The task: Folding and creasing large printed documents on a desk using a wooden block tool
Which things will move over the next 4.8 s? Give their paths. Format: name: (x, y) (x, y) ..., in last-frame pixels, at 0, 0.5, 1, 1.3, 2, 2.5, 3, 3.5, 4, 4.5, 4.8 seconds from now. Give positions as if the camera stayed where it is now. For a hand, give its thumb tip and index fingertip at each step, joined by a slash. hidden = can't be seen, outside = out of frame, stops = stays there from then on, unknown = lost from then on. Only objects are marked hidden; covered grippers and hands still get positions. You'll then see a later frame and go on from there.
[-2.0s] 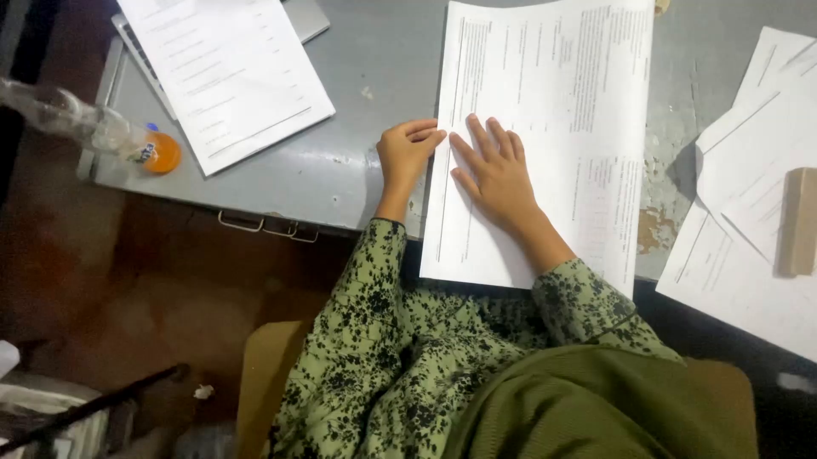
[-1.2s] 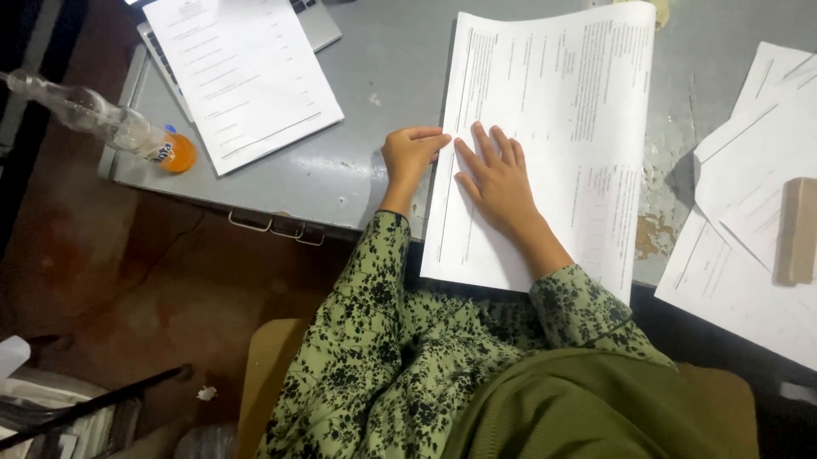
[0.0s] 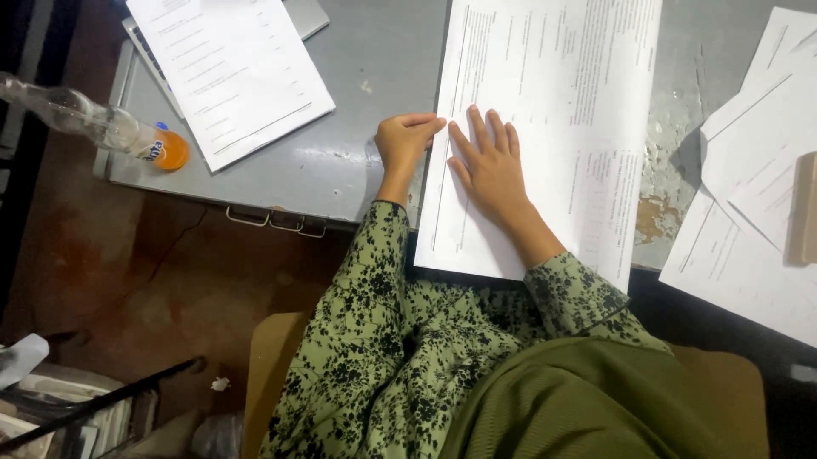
large printed paper sheet: (541, 133) (539, 138) (539, 138) (537, 138) (494, 117) (502, 101) (501, 88) (497, 87) (500, 89) (491, 85) (487, 86)
left hand: (445, 122)/(433, 115) (446, 123)/(434, 113) (443, 122)/(432, 113) (447, 123)/(434, 115) (407, 102)/(390, 93) (408, 89)/(391, 80) (411, 77)/(393, 69) (411, 75)/(393, 68) (588, 148)/(599, 100) (571, 118)/(583, 96) (571, 124)/(582, 102)
right hand: (449, 159)/(450, 125) (446, 159)/(448, 124) (455, 156)/(454, 124) (454, 156)/(452, 123) (529, 140)/(538, 109) (578, 135)/(590, 109) (573, 113)/(582, 90) (574, 112)/(583, 90) (578, 118)/(580, 92) (579, 122)/(581, 96) (559, 183)/(571, 156)

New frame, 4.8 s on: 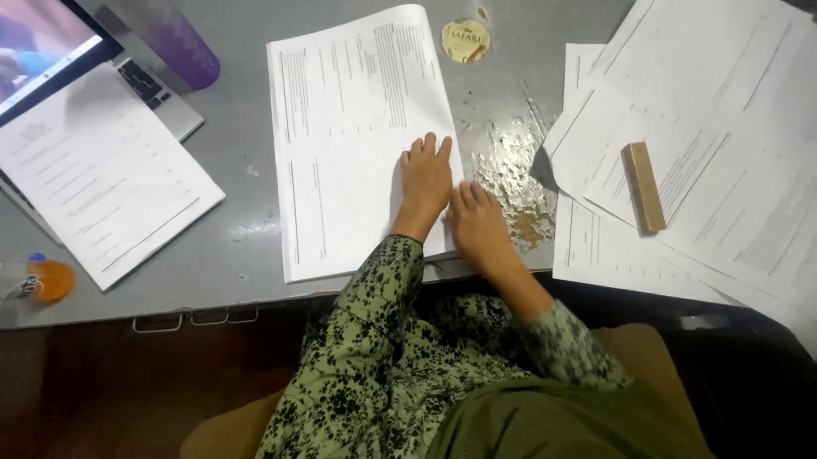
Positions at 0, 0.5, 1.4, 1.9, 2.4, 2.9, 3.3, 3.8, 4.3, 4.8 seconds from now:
large printed paper sheet: (363, 145) (360, 158) (364, 178) (356, 175) (356, 175) (356, 160) (351, 161) (351, 163) (346, 168) (378, 187)
wooden block: (643, 187) (643, 187) (643, 187) (643, 187) (611, 169) (454, 158) (437, 60) (446, 101) (465, 260) (646, 197)
left hand: (444, 162)/(448, 141) (451, 181)/(445, 153) (446, 202)/(438, 170) (441, 203)/(436, 172) (443, 199)/(438, 168) (437, 181)/(432, 148) (434, 178)/(426, 148) (427, 182)/(427, 148) (423, 182)/(423, 155) (460, 233)/(459, 195)
right hand: (447, 214)/(451, 188) (482, 264)/(489, 253) (440, 71)/(449, 69) (533, 89)/(539, 65) (593, 174)/(597, 148) (444, 163)/(426, 138) (435, 56)/(439, 52) (445, 109)/(441, 82) (459, 273)/(432, 248) (640, 208)/(638, 171)

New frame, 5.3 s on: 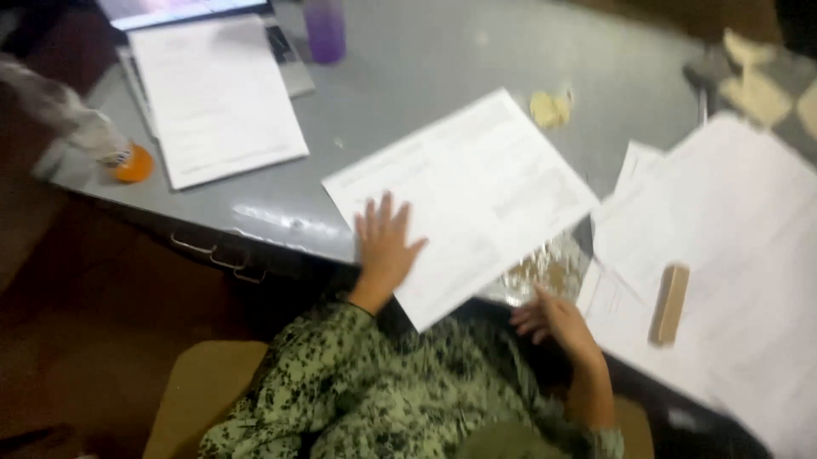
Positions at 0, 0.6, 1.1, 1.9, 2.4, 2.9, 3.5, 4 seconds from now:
large printed paper sheet: (460, 204) (439, 248) (471, 218) (440, 197) (440, 198) (434, 203) (432, 179) (430, 175)
left hand: (425, 242)/(407, 205) (371, 266)/(375, 238) (424, 231)/(432, 203) (377, 196)/(380, 173) (395, 274)/(399, 285) (354, 251)/(352, 260) (340, 195)/(332, 204) (388, 237)/(369, 231)
right hand: (540, 283)/(517, 309) (553, 307)/(544, 313) (558, 246)/(565, 223) (423, 277)/(407, 256) (413, 282)/(404, 258) (482, 265)/(460, 238) (460, 261)/(445, 227) (471, 255)/(457, 225)

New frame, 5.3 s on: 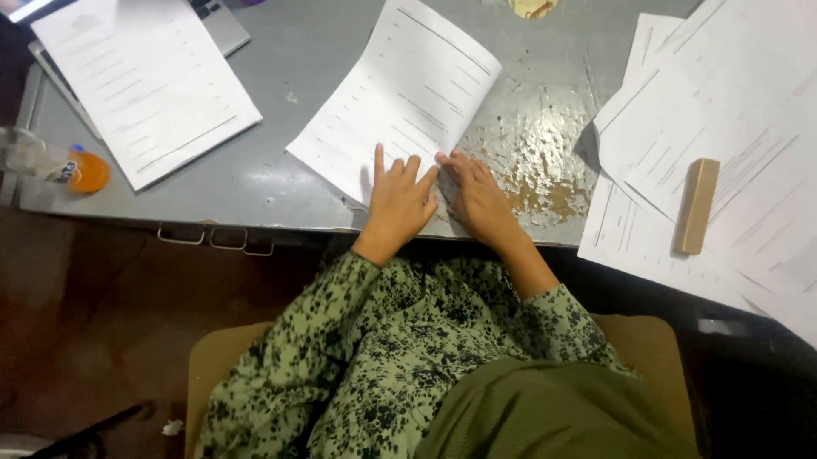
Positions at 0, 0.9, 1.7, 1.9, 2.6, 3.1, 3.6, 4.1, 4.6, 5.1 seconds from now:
large printed paper sheet: (396, 108) (398, 105) (389, 106) (393, 107) (398, 135) (454, 161) (457, 148) (423, 126) (406, 140) (400, 136)
left hand: (433, 191)/(433, 167) (398, 221)/(415, 193) (404, 218)/(417, 189) (406, 219)/(418, 190) (340, 209)/(275, 189) (464, 210)/(458, 172) (485, 216)/(466, 157) (454, 182)/(449, 171) (315, 236)/(331, 246) (353, 236)/(356, 237)
right hand: (465, 198)/(442, 163) (450, 188)/(433, 157) (462, 176)/(446, 144) (462, 173)/(447, 143) (404, 239)/(404, 200) (498, 212)/(512, 199) (561, 191)/(594, 175) (415, 201)/(398, 177) (384, 231)/(370, 209) (379, 234)/(360, 216)

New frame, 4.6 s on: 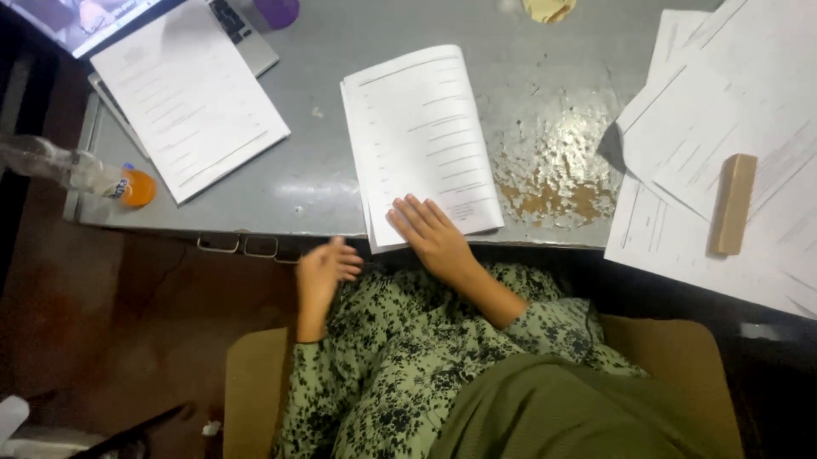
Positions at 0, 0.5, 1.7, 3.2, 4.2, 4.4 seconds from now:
large printed paper sheet: (421, 147) (415, 143) (423, 147) (415, 136) (410, 120) (412, 107)
left hand: (337, 242)/(352, 251) (372, 241)/(376, 242) (334, 195)/(324, 194) (318, 176)/(313, 180) (456, 176)/(471, 155) (482, 192)/(482, 159)
right hand: (402, 235)/(388, 214) (397, 238)/(378, 221) (464, 205)/(449, 180) (461, 163)/(483, 136) (481, 149)/(481, 135) (480, 153)/(479, 134)

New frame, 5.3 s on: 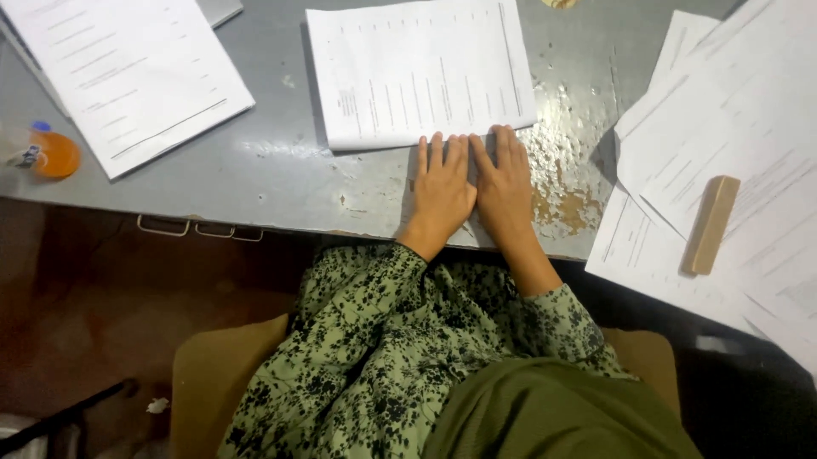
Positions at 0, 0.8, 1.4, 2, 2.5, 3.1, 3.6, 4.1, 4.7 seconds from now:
large printed paper sheet: (420, 73) (405, 101) (423, 88) (489, 214) (494, 203) (486, 206) (471, 174) (470, 179) (468, 180)
wooden block: (710, 226) (610, 168) (575, 136) (451, 209) (433, 174) (455, 196) (613, 206) (439, 184) (480, 121)
left hand: (466, 182)/(465, 138) (481, 201)/(468, 158) (479, 198)/(468, 151) (409, 219)/(408, 193) (411, 216)/(408, 194) (405, 218)/(407, 189) (406, 203)/(400, 179) (421, 233)/(413, 211) (404, 224)/(418, 200)
right hand: (477, 163)/(471, 138) (586, 169)/(592, 149) (567, 149)/(564, 110) (440, 218)/(423, 204) (420, 169)/(405, 150) (445, 193)/(437, 173) (539, 217)/(552, 203) (409, 190)/(394, 179) (453, 131)/(453, 108)

